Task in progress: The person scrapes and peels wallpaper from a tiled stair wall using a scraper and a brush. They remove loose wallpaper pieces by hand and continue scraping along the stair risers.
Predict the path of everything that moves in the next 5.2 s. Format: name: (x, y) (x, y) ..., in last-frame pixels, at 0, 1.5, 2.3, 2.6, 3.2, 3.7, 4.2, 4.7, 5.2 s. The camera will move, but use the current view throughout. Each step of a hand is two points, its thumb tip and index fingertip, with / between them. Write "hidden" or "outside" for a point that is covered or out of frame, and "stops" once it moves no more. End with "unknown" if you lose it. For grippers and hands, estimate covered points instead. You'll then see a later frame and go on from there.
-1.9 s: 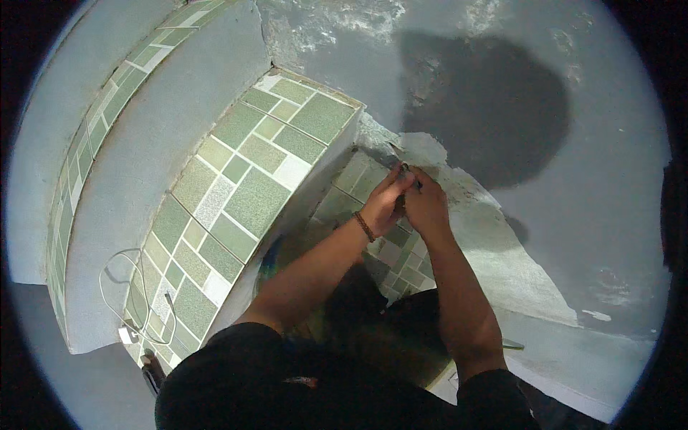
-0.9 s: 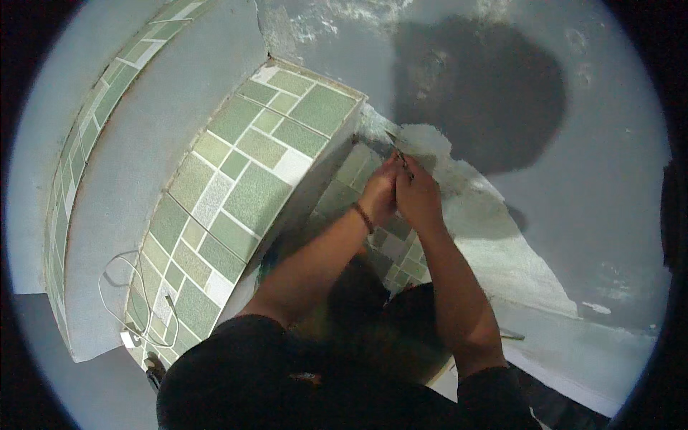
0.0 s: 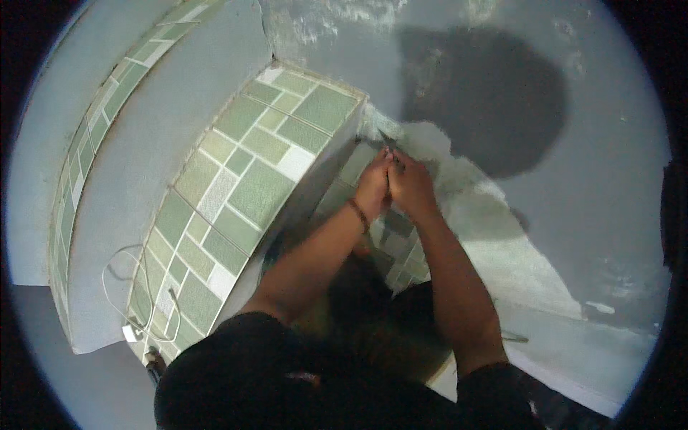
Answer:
metal scraper with dark handle: (391, 149) (379, 149) (412, 161) (416, 161) (413, 158) (407, 161) (409, 162) (405, 160) (403, 157)
left hand: (393, 154)/(401, 150) (389, 156)/(391, 151) (416, 162)/(421, 153) (417, 160)/(422, 151) (417, 161)/(420, 150) (406, 161)/(416, 157) (410, 163)/(416, 157) (404, 158)/(415, 160) (404, 158)/(412, 156)
right hand: (393, 160)/(396, 151) (378, 151)/(383, 147) (417, 170)/(419, 161) (420, 170)/(420, 160) (418, 170)/(417, 159) (408, 174)/(411, 161) (412, 170)/(413, 160) (406, 175)/(409, 167) (404, 166)/(407, 163)

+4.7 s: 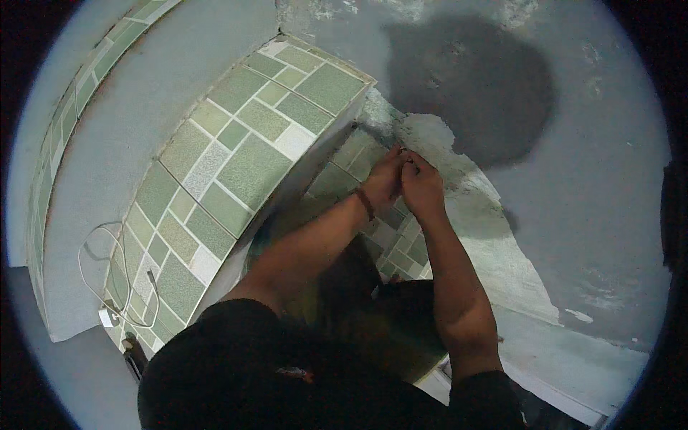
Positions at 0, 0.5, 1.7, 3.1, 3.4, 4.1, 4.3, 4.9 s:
metal scraper with dark handle: (404, 150) (402, 148) (396, 140) (389, 138) (387, 134) (385, 136) (379, 133) (376, 132)
left hand: (403, 149)/(414, 152) (404, 148)/(411, 147) (397, 140)/(406, 140) (396, 141)/(403, 141) (391, 139)/(400, 139) (384, 134)/(395, 135) (383, 134)/(391, 134) (377, 134)/(387, 134)
right hand: (404, 166)/(407, 158) (403, 156)/(405, 154) (401, 152)/(400, 145) (398, 149)/(398, 142) (393, 146)/(392, 141) (388, 149)/(388, 140) (384, 145)/(384, 135) (380, 143)/(384, 136)

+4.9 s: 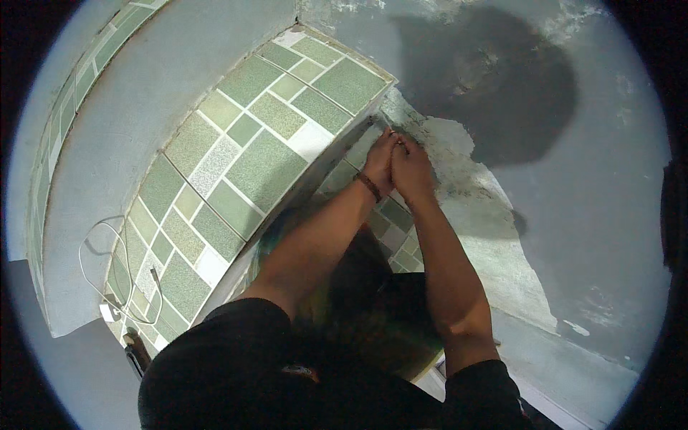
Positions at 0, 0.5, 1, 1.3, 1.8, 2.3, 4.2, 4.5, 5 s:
metal scraper with dark handle: (392, 132) (393, 131) (394, 132) (399, 137) (395, 134) (392, 135) (410, 149) (410, 147) (403, 140)
left hand: (393, 134)/(403, 135) (391, 130)/(402, 132) (394, 131)/(407, 134) (398, 134)/(412, 138) (394, 136)/(405, 135) (395, 140)/(406, 139) (409, 149)/(415, 144) (410, 148)/(415, 146) (400, 141)/(411, 144)
right hand: (396, 144)/(400, 137) (396, 142)/(398, 136) (398, 144)/(400, 134) (399, 148)/(402, 141) (400, 147)/(401, 138) (392, 146)/(399, 137) (411, 160)/(413, 149) (409, 159)/(410, 150) (404, 154)/(406, 148)

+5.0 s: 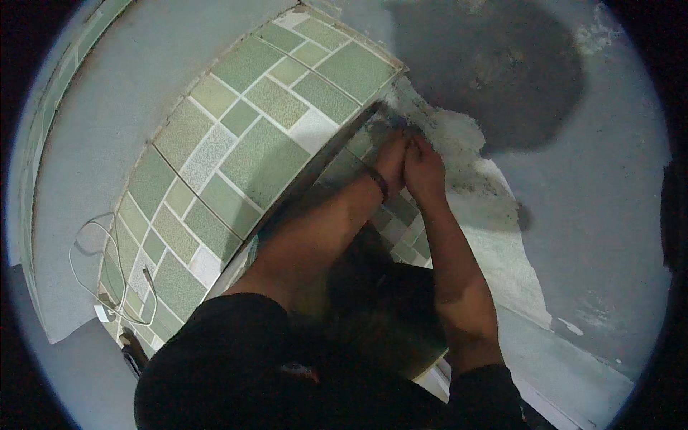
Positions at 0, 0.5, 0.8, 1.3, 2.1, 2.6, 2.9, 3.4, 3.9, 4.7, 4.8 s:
metal scraper with dark handle: (409, 130) (411, 128) (406, 125) (406, 122) (398, 120) (406, 121) (403, 121) (402, 128) (398, 125) (425, 148) (426, 148)
left hand: (405, 131)/(416, 135) (408, 126)/(421, 134) (407, 123)/(418, 128) (403, 121)/(417, 129) (405, 117)/(416, 124) (401, 121)/(414, 128) (396, 120)/(412, 126) (401, 128)/(411, 136) (397, 127)/(407, 133) (426, 150)/(437, 153) (431, 150)/(442, 152)
right hand: (410, 145)/(411, 139) (413, 144)/(409, 139) (413, 138)/(408, 132) (407, 138)/(406, 131) (407, 133)/(403, 128) (402, 135)/(400, 130) (399, 139)/(401, 131) (407, 139)/(403, 135) (403, 134)/(399, 132) (434, 163)/(427, 157) (436, 163)/(432, 154)

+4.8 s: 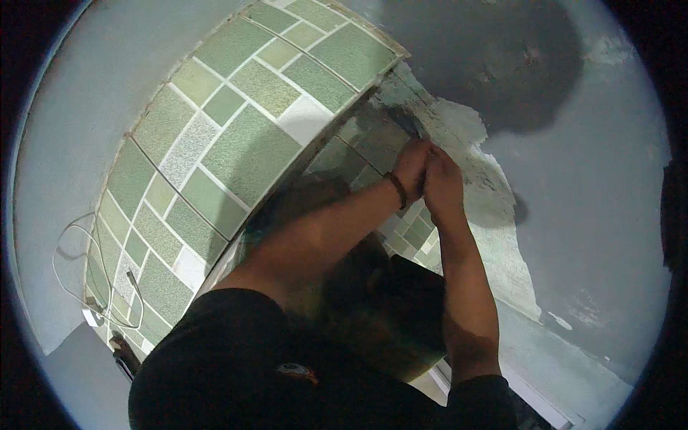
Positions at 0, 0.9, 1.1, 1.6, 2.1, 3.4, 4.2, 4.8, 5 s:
metal scraper with dark handle: (423, 138) (429, 138) (429, 137) (425, 130) (416, 128) (419, 124) (419, 122) (432, 123) (431, 124)
left hand: (428, 140)/(439, 142) (433, 139)/(441, 142) (429, 139)/(438, 143) (424, 134)/(435, 139) (418, 130)/(428, 136) (430, 142)/(429, 138) (418, 137)/(422, 137) (432, 130)/(422, 115) (434, 131)/(419, 112)
right hand: (434, 155)/(429, 144) (439, 155)/(431, 149) (440, 156)/(432, 148) (434, 148)/(428, 141) (423, 147)/(419, 137) (426, 141)/(416, 132) (424, 145)/(420, 131) (445, 154)/(439, 136) (447, 156)/(441, 138)

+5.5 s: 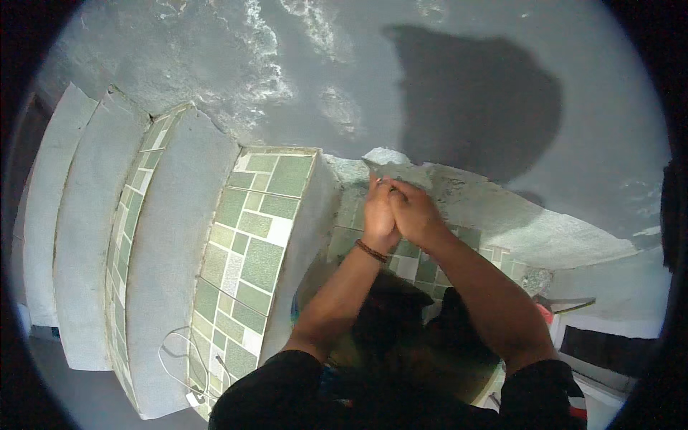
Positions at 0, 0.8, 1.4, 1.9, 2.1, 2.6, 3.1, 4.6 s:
metal scraper with dark handle: (378, 176) (381, 179) (383, 180) (389, 186) (394, 188) (401, 195) (394, 199) (400, 202)
left hand: (391, 181)/(381, 168) (389, 187)/(393, 183) (390, 184)/(394, 183) (396, 188)/(401, 185) (405, 189)/(393, 180) (411, 197)/(386, 189) (405, 201)/(381, 193) (413, 208)/(384, 198)
right hand: (393, 189)/(389, 183) (392, 193)/(391, 188) (393, 202)/(394, 195) (402, 204)/(395, 196) (413, 201)/(404, 196) (425, 213)/(416, 205) (419, 221)/(410, 215) (421, 216)/(417, 210)

